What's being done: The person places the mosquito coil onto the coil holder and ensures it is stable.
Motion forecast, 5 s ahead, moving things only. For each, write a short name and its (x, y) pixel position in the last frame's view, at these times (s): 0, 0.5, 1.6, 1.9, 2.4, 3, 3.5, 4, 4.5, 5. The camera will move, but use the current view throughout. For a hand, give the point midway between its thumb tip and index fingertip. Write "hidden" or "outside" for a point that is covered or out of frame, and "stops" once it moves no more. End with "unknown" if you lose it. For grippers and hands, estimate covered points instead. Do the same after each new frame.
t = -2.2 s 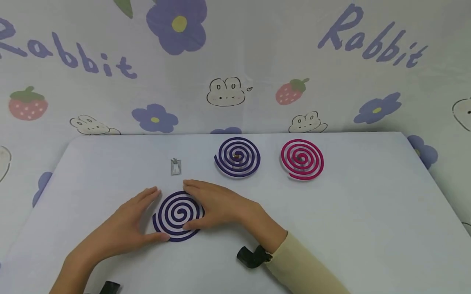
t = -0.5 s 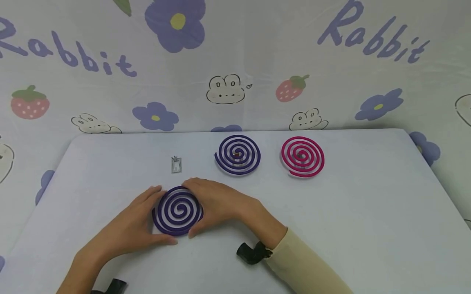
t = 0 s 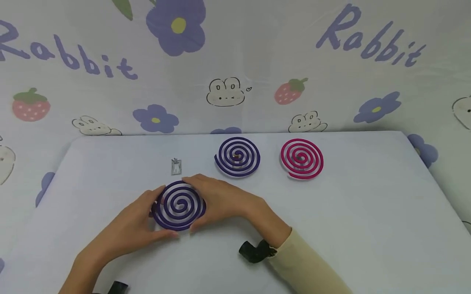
purple spiral mosquito coil: (179, 205) (175, 186) (176, 152) (171, 152) (173, 156) (175, 158) stops
left hand: (182, 204) (178, 188) (172, 148) (172, 146) (171, 147) (174, 150) stops
right hand: (195, 198) (197, 181) (192, 141) (186, 142) (187, 143) stops

